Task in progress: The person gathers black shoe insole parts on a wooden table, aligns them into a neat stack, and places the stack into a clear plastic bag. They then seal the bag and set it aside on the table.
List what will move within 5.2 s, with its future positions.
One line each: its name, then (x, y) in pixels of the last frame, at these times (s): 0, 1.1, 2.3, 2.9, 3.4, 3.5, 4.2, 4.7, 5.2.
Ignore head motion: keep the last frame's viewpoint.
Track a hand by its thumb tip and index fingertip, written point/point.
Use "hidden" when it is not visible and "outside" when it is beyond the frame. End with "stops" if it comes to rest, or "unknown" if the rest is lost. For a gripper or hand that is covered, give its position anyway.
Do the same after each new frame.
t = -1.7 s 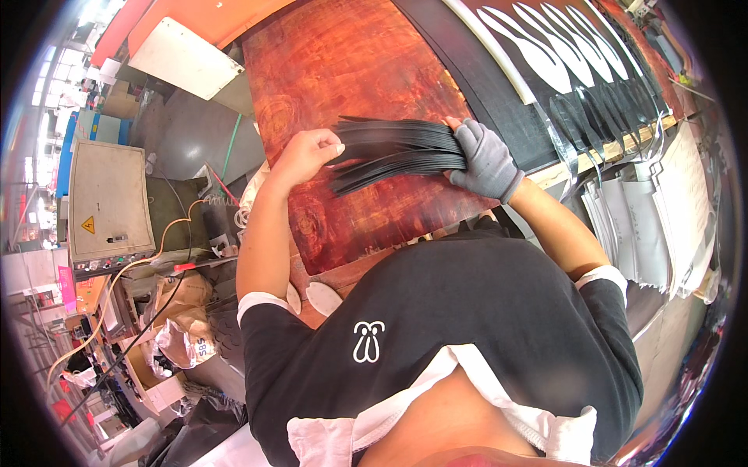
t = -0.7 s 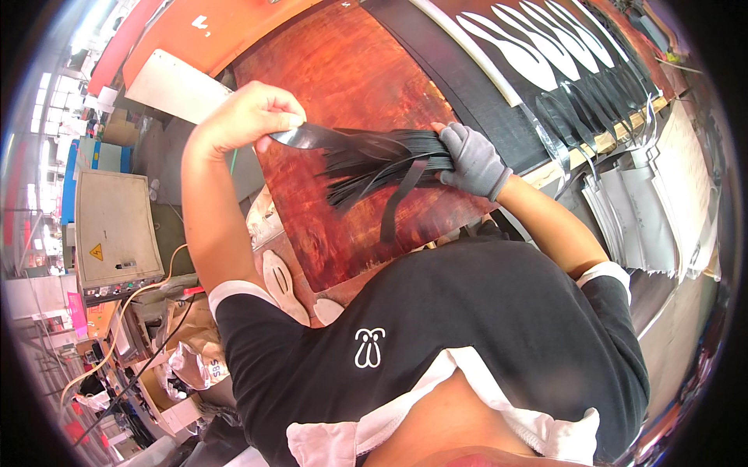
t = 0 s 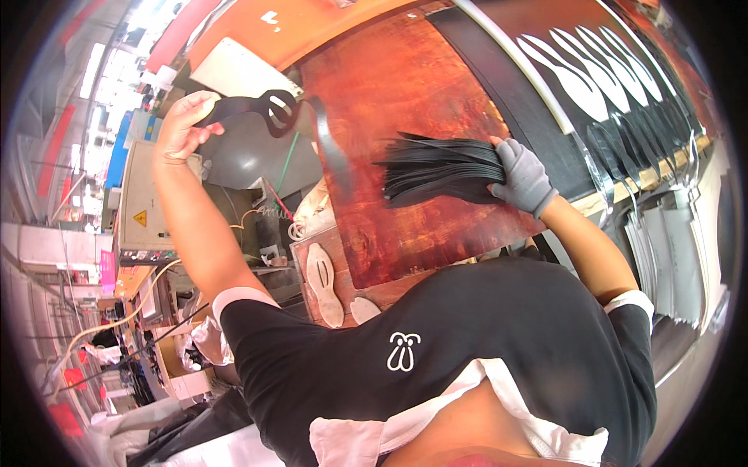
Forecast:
stack of black insole pieces: (446, 168) (445, 173) (449, 166) (454, 173) (454, 171) (453, 171) (456, 170) (472, 171) (468, 172)
single black slotted insole piece: (278, 111) (439, 101) (449, 151) hidden hidden hidden hidden hidden hidden
left hand: (210, 101)/(217, 98) (319, 85)/(337, 85) (450, 189)/(448, 169) (463, 194)/(467, 156) (451, 199)/(446, 173) (453, 207)/(448, 181) (448, 183)/(453, 176) (466, 197)/(475, 139) (459, 192)/(467, 135)
right hand: (494, 186)/(493, 141) (489, 169)/(491, 125) (488, 172)/(492, 124) (494, 202)/(491, 151) (492, 205)/(489, 150) (492, 205)/(490, 150) (492, 201)/(493, 146) (518, 172)/(530, 133) (549, 153)/(528, 146)

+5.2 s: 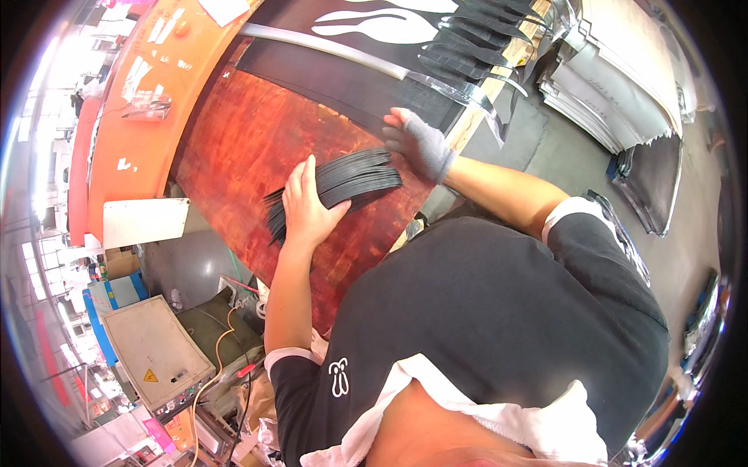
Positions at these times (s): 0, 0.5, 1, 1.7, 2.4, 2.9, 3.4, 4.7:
left hand: (342, 204)/(311, 155) (337, 205)/(316, 155) (343, 205)/(327, 166) (338, 206)/(322, 161) (346, 205)/(324, 155) (346, 206)/(343, 170) (347, 209)/(341, 175) (336, 206)/(329, 174)
right hand: (394, 111)/(379, 116) (349, 167)/(342, 159) (351, 157)/(366, 154) (365, 168)/(371, 164) (389, 171)/(381, 155) (381, 162)/(384, 163) (380, 155)/(380, 143) (365, 166)/(361, 157)

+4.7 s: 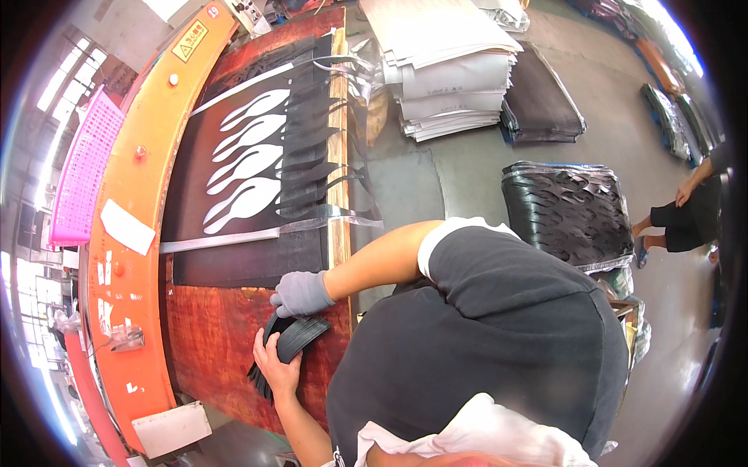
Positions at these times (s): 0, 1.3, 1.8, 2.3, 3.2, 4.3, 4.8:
stack of black insole pieces: (286, 343) (284, 341) (286, 340) (283, 338) (290, 359) (294, 346) (348, 340)
left hand: (298, 353)/(276, 334) (303, 346)/(279, 328) (303, 345)/(278, 327) (301, 343)/(268, 325) (305, 327)/(270, 313) (311, 365)/(289, 364) (371, 345)/(352, 355)
right hand: (297, 314)/(290, 309) (304, 300)/(295, 294) (305, 302)/(300, 296) (289, 298)/(286, 287) (312, 317)/(272, 311) (304, 310)/(266, 313) (317, 304)/(293, 331)

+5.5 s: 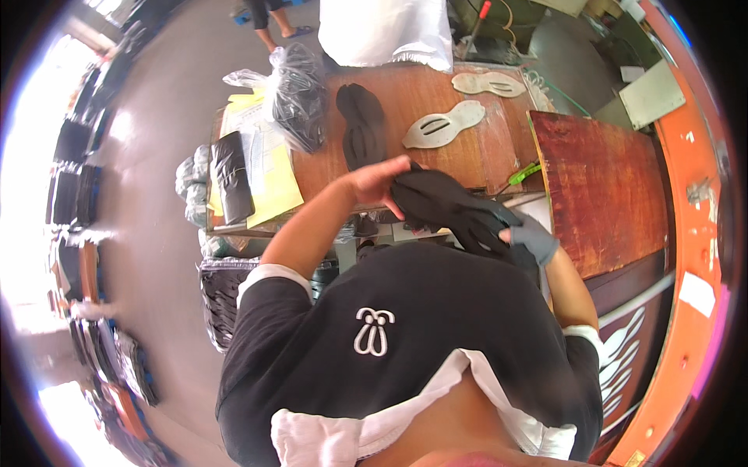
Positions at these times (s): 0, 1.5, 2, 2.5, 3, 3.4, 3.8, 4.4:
stack of black insole pieces: (453, 210) (369, 155) (368, 156) (364, 139) (355, 126) (357, 132) (352, 127) (350, 129)
left hand: (402, 158)/(427, 174) (337, 121)/(327, 113) (357, 138)/(355, 140) (350, 126)/(365, 120) (334, 109)/(361, 111) (347, 107)/(371, 113) (341, 105)/(367, 117) (339, 110)/(366, 119)
right hand: (504, 234)/(489, 217) (387, 172)/(390, 174) (380, 153)/(402, 153) (383, 147)/(387, 147) (380, 136)/(401, 120) (362, 125)/(373, 119) (352, 124)/(362, 120) (350, 114)/(361, 99)

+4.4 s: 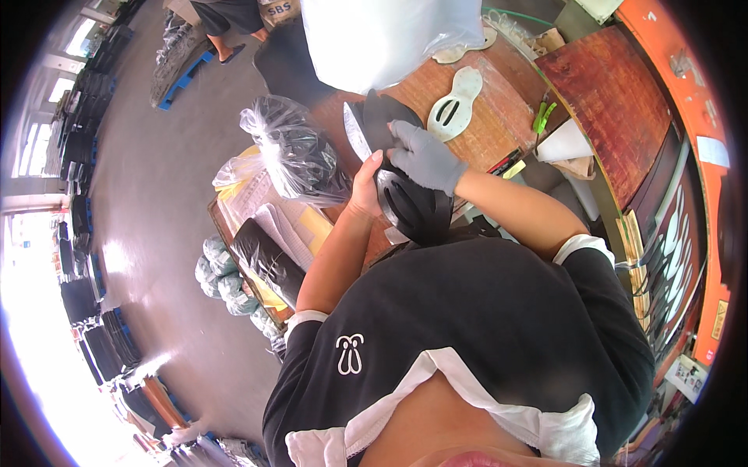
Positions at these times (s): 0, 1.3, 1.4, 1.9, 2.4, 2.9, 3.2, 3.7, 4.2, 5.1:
stack of black insole pieces: (395, 167) (405, 164) (405, 165) (407, 162) (410, 166) (399, 174) (404, 180) (386, 136) (395, 179) (369, 185)
left hand: (374, 152)/(401, 146) (399, 158)/(413, 151) (404, 161)/(415, 149) (411, 161)/(416, 148) (422, 159)/(417, 143) (384, 162)/(397, 160) (387, 154)/(399, 154) (309, 97)/(344, 80) (372, 147)/(384, 144) (328, 182)/(348, 155)
right hand: (389, 151)/(387, 129) (392, 138)/(396, 141) (390, 137)/(393, 138) (394, 133)/(407, 143) (388, 141)/(403, 117) (439, 170)/(423, 184) (420, 199)/(425, 185) (473, 141)/(452, 154) (430, 196)/(417, 169) (393, 218)/(393, 167)

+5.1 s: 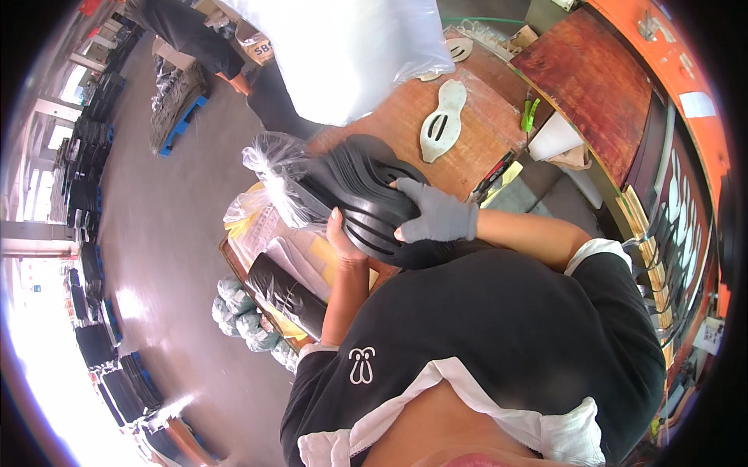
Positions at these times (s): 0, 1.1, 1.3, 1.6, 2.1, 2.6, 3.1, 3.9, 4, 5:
stack of black insole pieces: (372, 205) (389, 180) (389, 180) (389, 179) (393, 180) (395, 177) (397, 178) (399, 172) stops
left hand: (333, 207)/(348, 180) (376, 158)/(378, 158) (375, 159)/(374, 161) (380, 162)/(367, 157) (381, 164)/(358, 162) (336, 134)/(347, 133) (348, 135)/(351, 135) (349, 133)/(346, 135) (349, 132)/(346, 135) (397, 181)/(396, 182)
right hand: (398, 233)/(392, 185) (413, 177)/(410, 183) (408, 164)/(406, 177) (370, 146)/(377, 151) (368, 155)/(378, 154) (363, 136)/(368, 145) (358, 140)/(363, 133) (362, 129)/(362, 129) (361, 126)/(361, 129) (426, 153)/(410, 170)

